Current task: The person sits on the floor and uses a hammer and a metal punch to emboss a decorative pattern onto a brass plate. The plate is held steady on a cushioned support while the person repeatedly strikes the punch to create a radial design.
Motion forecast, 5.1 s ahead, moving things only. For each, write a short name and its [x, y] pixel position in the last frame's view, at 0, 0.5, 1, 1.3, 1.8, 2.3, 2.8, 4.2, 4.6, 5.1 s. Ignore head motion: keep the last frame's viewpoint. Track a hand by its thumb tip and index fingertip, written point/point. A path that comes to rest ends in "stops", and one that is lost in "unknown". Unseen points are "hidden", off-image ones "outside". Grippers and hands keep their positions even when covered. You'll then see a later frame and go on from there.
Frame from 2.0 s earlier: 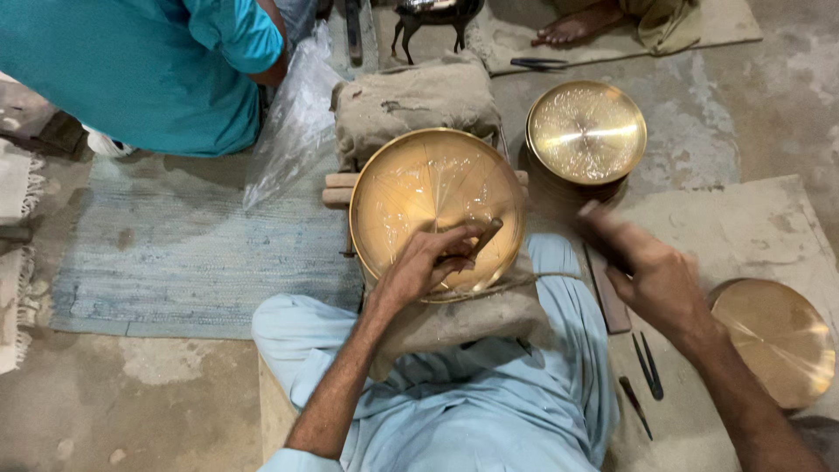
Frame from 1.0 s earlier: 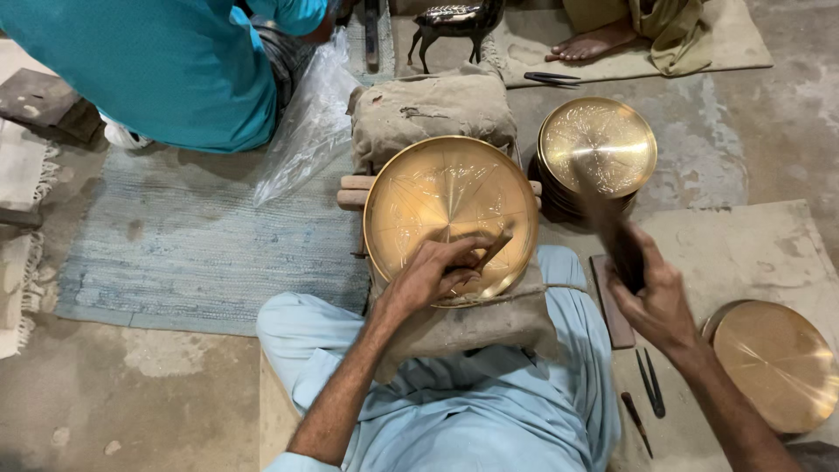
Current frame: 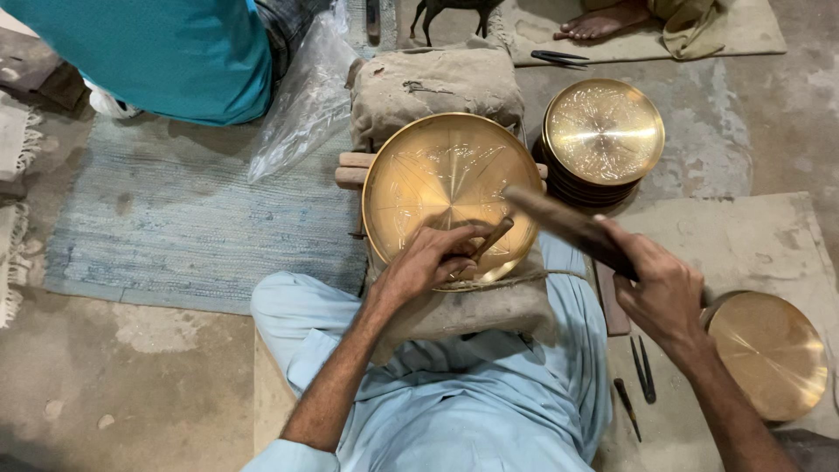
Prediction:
wooden hammer stick: [596, 243] [594, 248] [593, 259] [622, 289] [590, 184] [451, 166] [507, 169] [519, 175] [495, 169] [526, 175]
metal punch: [489, 241] [487, 240] [477, 236] [414, 228] [414, 238] [415, 239] [414, 239] [422, 238] stops
left hand: [474, 267]/[491, 226] [471, 268]/[487, 227] [467, 259]/[483, 230] [428, 251]/[401, 215] [430, 253]/[403, 225] [430, 253]/[403, 225] [433, 253]/[405, 226] [439, 256]/[416, 228] [442, 257]/[417, 232] [445, 260]/[420, 232]
right hand: [615, 272]/[605, 221] [617, 276]/[601, 227] [615, 289]/[601, 241] [559, 319]/[567, 304] [569, 248]/[583, 228] [493, 181]/[491, 164] [516, 170]/[505, 162] [525, 173]/[502, 165] [512, 168]/[498, 157] [522, 175]/[510, 173]

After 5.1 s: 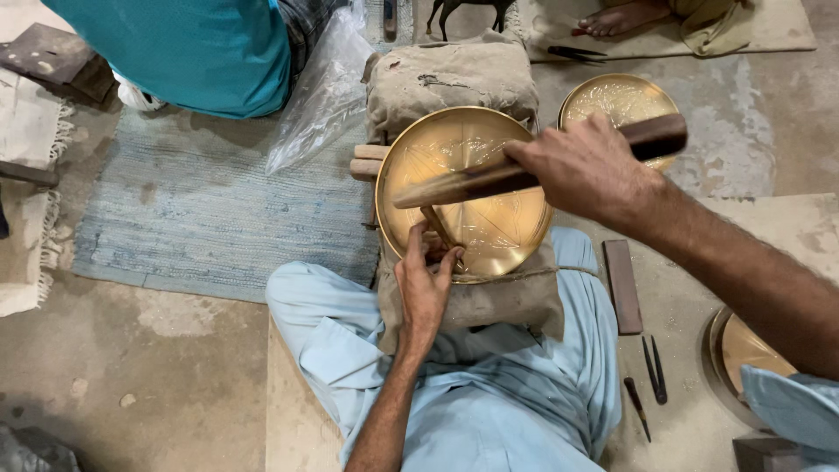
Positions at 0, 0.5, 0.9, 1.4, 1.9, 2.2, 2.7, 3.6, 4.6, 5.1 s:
wooden hammer stick: [540, 167] [542, 173] [598, 208] [617, 250] [635, 217] [644, 224] [617, 223] [627, 238] [633, 230] [622, 236]
metal punch: [440, 229] [450, 229] [501, 216] [508, 225] [506, 225] [505, 225] [503, 224] [502, 223] [499, 225] [495, 225]
left hand: [458, 250]/[434, 222] [462, 249]/[444, 220] [489, 242]/[499, 204] [494, 245]/[511, 210] [492, 244]/[509, 210] [490, 246]/[505, 211] [486, 248]/[501, 211] [483, 245]/[500, 210] [481, 251]/[500, 214] [477, 252]/[494, 213]
right hand: [537, 166]/[524, 164] [552, 180]/[538, 162] [612, 234]/[614, 202] [626, 267]/[627, 241] [622, 239]/[634, 215] [616, 243]/[626, 214] [615, 242]/[627, 216] [618, 249]/[624, 198] [623, 259]/[623, 203] [618, 263]/[623, 216]

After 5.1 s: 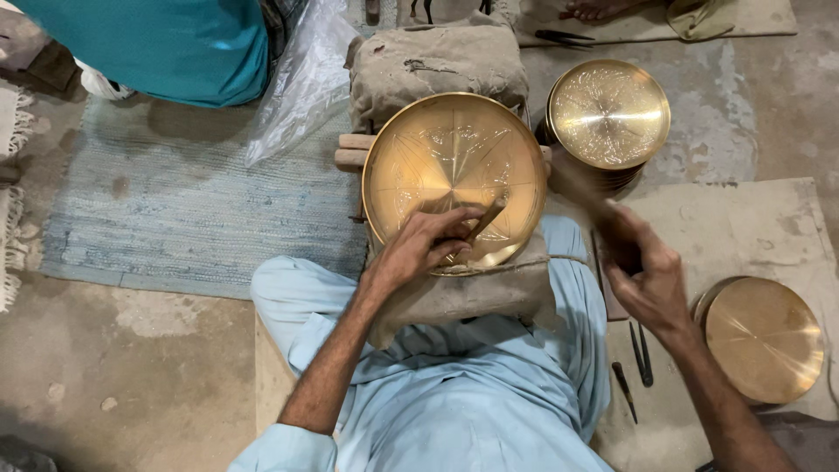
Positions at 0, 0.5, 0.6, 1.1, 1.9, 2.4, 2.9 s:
wooden hammer stick: [611, 228] [633, 265] [639, 264] [587, 232] [607, 230] [600, 262] [593, 280]
metal punch: [484, 220] [440, 198] [445, 205] [462, 205] [476, 208] [491, 226] [493, 231]
left hand: [466, 248]/[482, 208] [450, 231]/[433, 186] [454, 233]/[441, 188] [457, 231]/[458, 190] [463, 233]/[475, 193] [463, 241]/[492, 210] [466, 244]/[492, 217]
right hand: [606, 255]/[612, 208] [570, 299]/[583, 275] [560, 299]/[569, 282] [589, 256]/[598, 202] [600, 241]/[601, 182] [591, 271]/[611, 225] [588, 285]/[607, 248]

